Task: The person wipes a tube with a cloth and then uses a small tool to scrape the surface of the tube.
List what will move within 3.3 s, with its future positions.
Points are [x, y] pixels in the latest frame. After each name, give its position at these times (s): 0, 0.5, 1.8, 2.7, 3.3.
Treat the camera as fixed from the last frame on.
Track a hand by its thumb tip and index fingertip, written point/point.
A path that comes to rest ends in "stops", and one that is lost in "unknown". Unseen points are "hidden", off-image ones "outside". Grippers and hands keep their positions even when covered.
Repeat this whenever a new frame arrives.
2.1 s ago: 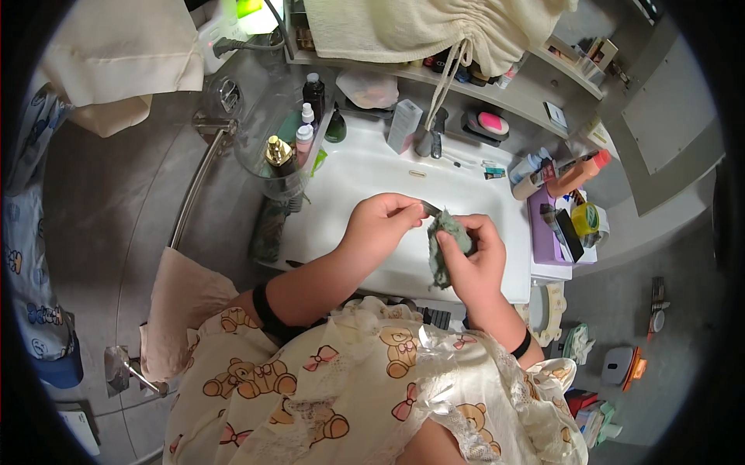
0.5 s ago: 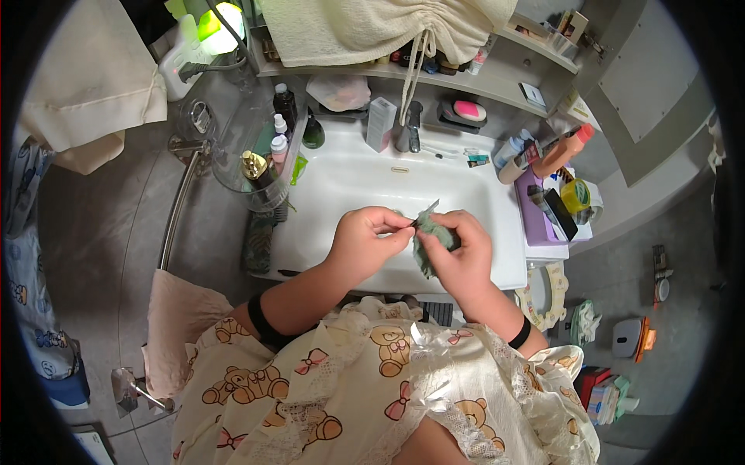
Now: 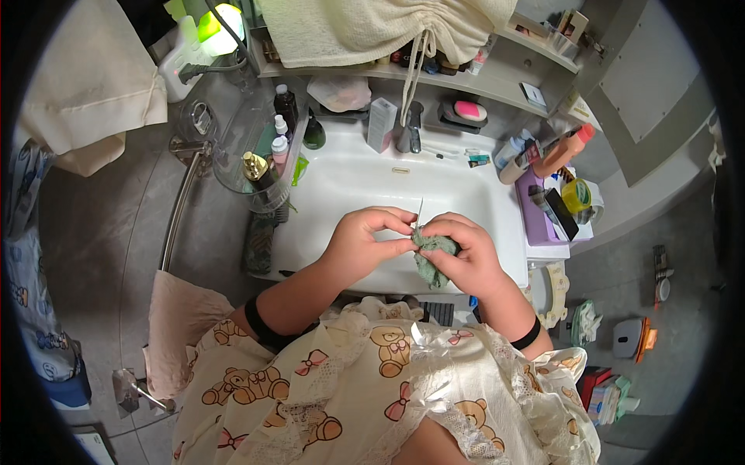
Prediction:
green cloth: [434, 252] [443, 235] [438, 250] [439, 245] [431, 276]
small flat metal blade: [418, 219] [419, 225] [411, 239] [425, 245] [412, 241]
left hand: [406, 244]/[408, 231] [398, 244]/[399, 237] [404, 252]/[423, 226] [415, 274]/[423, 224] [403, 273]/[409, 220]
right hand: [428, 252]/[423, 233] [438, 226]/[444, 215] [431, 248]/[434, 228] [432, 237]/[438, 220] [422, 273]/[421, 253]

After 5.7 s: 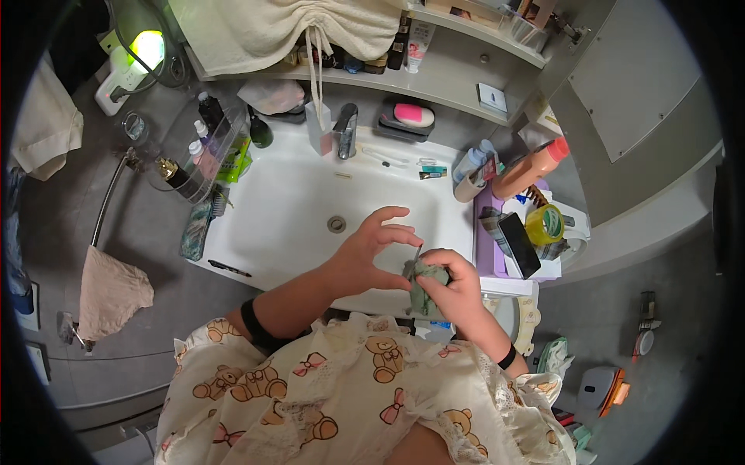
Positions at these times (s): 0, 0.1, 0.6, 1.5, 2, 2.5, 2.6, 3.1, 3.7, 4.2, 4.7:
green cloth: [426, 282] [432, 275] [448, 289] [446, 266] [425, 293] [436, 269] [434, 270] [432, 297] [437, 291] [439, 302] [433, 295]
small flat metal blade: [417, 262] [420, 263] [419, 263] [415, 262] [406, 258] [410, 266] [409, 266] [411, 264] [406, 262] [414, 269] [420, 243]
left hand: [403, 294]/[406, 216] [410, 290]/[417, 218] [417, 302]/[432, 226] [407, 295]/[408, 207] [402, 294]/[396, 201] [404, 302]/[401, 208] [404, 301]/[401, 209] [405, 303]/[402, 210] [399, 298]/[399, 206] [404, 309]/[415, 214] [410, 272]/[409, 218]
right hand: [418, 280]/[422, 264] [427, 272]/[432, 256] [447, 270]/[449, 259] [441, 261]/[444, 247] [418, 294]/[413, 279] [429, 265]/[429, 250] [428, 265]/[429, 250] [422, 294]/[416, 280] [429, 282]/[422, 259] [437, 285]/[419, 264] [436, 282]/[423, 247]

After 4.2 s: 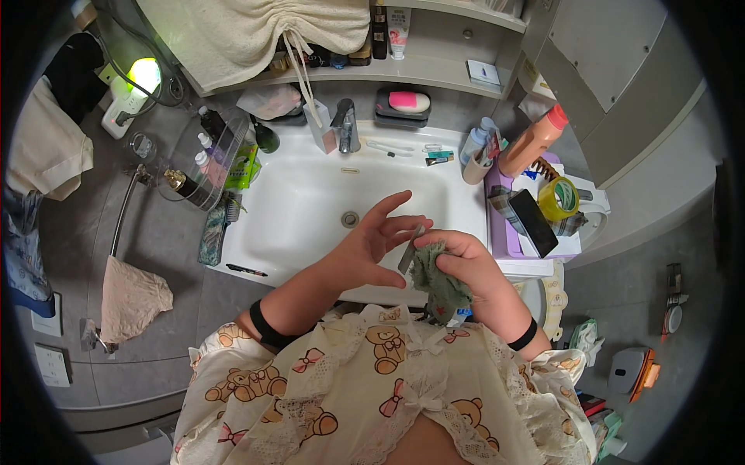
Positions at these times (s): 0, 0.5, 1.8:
green cloth: [439, 282] [432, 276] [448, 250]
small flat metal blade: [410, 250] [414, 223] hidden
left hand: [402, 292]/[407, 194] [406, 253]/[402, 199] [398, 248]/[395, 247]
right hand: [436, 266]/[414, 244] [434, 262]/[418, 227] [442, 239]/[443, 223]

